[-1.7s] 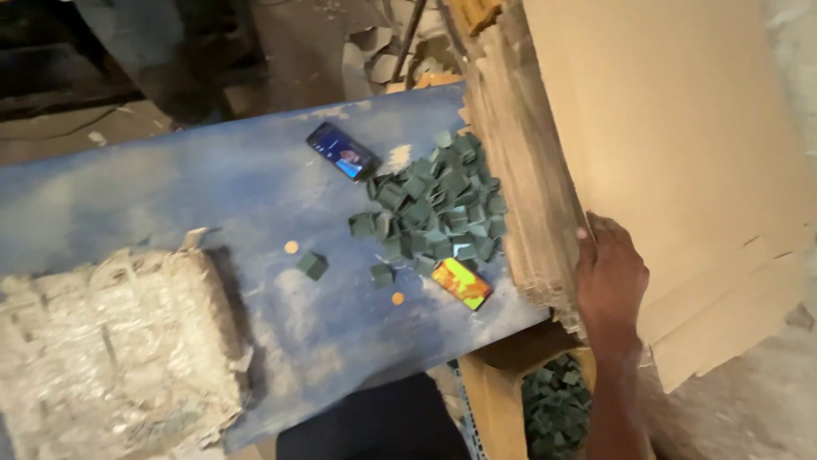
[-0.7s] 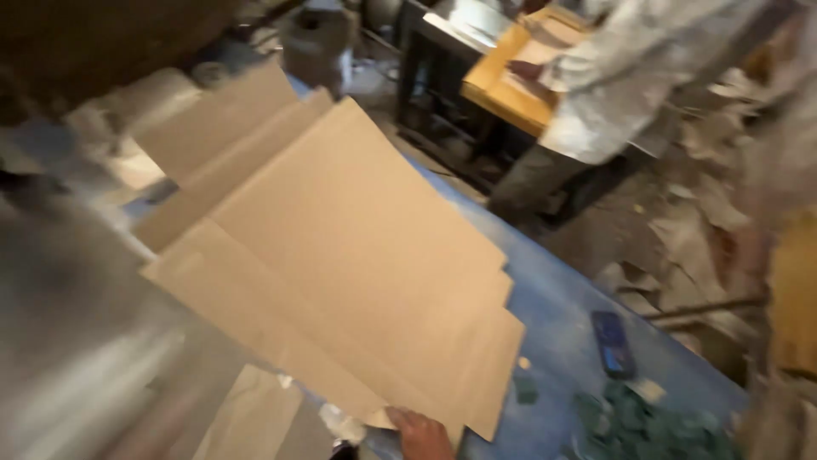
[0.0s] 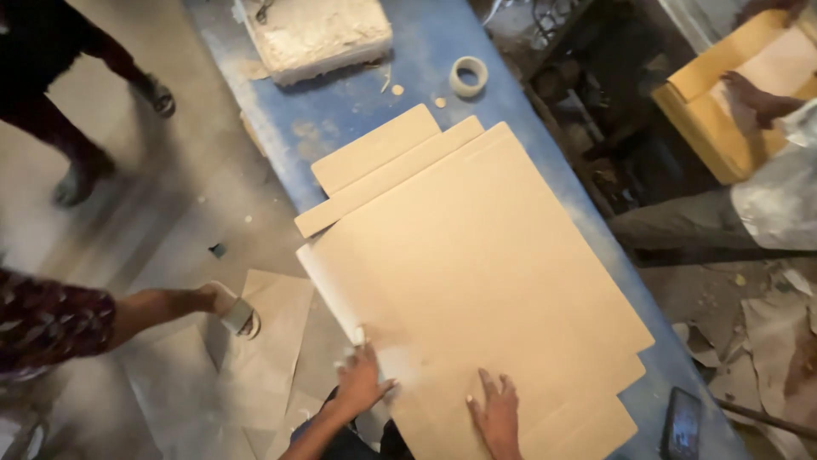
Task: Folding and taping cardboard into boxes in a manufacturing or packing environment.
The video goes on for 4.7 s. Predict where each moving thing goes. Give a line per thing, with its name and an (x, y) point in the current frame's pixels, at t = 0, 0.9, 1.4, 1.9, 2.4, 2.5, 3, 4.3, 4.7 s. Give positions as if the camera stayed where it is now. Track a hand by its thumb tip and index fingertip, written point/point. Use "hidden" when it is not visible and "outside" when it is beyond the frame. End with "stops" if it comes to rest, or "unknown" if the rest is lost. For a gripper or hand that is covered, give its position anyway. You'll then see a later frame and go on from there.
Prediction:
die-cut cardboard box blank: (479, 294) (436, 285) (469, 266) (444, 299) stops
green plastic corner protector: hidden hidden hidden hidden outside outside outside (410, 443) (296, 268)
left hand: (395, 382)/(367, 341) (411, 364)/(383, 365) (408, 394)/(413, 371) (540, 396)/(543, 381) (543, 396)/(533, 386) outside/(506, 459) outside (411, 441)/(400, 444) (302, 268)/(292, 271)

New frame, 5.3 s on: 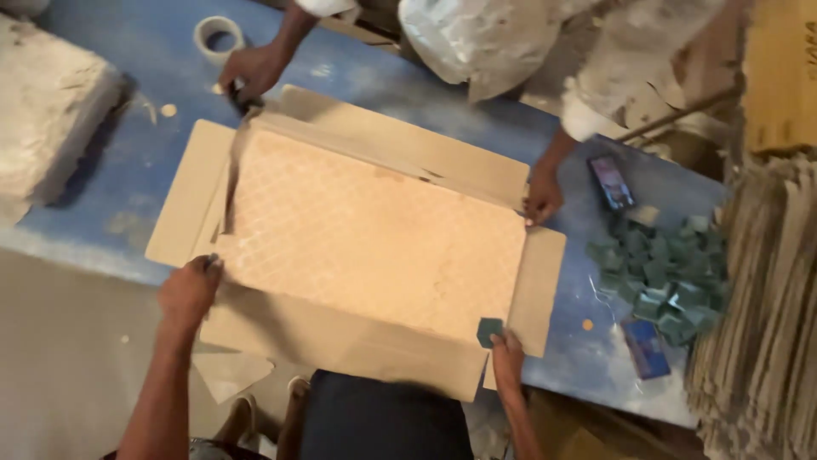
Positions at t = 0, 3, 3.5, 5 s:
die-cut cardboard box blank: (368, 243) (377, 252) (373, 243) (422, 227)
left hand: (219, 264)/(208, 263) (234, 282)/(224, 256) (233, 264)/(220, 276) unknown

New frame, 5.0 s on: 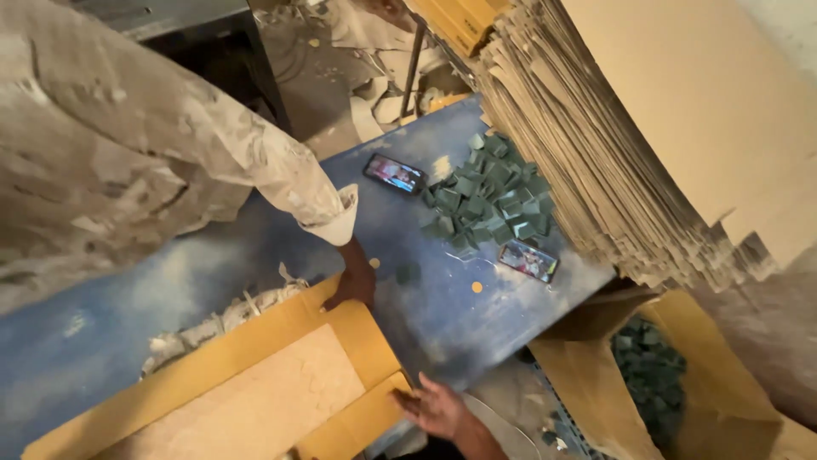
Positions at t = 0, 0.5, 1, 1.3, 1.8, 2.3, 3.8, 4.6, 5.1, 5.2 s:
die-cut cardboard box blank: (243, 390) (299, 337) (299, 337) (299, 337) (299, 337) hidden hidden hidden hidden hidden
die-cut cardboard box blank: (702, 109) (702, 109) (702, 109) (702, 109) (655, 68) (264, 259) (219, 423) (235, 416) stops
green plastic corner protector: (407, 273) (407, 273) (407, 273) (398, 283) (466, 288) hidden hidden hidden hidden hidden
green plastic corner protector: hidden hidden hidden hidden hidden hidden hidden (422, 226) (429, 282) (454, 327)
right hand: (421, 374)/(395, 390) (598, 205)/(614, 186) (632, 159)/(659, 151) (625, 162)/(650, 152) (595, 176)/(616, 156) (416, 418)/(370, 373) (358, 451)/(335, 431) (421, 229)/(418, 210) (437, 271)/(443, 274) (459, 311)/(467, 315)

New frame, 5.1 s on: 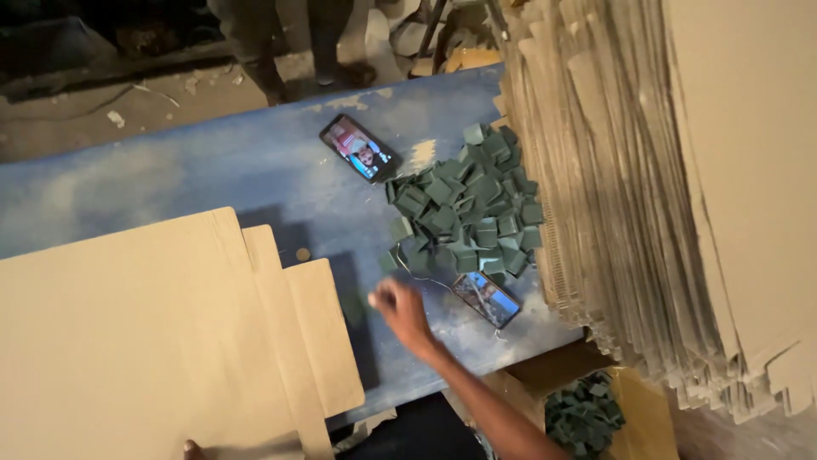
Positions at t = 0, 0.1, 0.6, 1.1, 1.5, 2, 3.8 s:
green plastic corner protector: (355, 307) (372, 364) (394, 354) (394, 358) (383, 340) outside outside
right hand: (369, 297)/(378, 299) (383, 348)/(393, 351) (400, 352)/(405, 358) (403, 366)/(413, 358) (389, 353)/(390, 349) (317, 459)/(309, 455) outside/(388, 459)

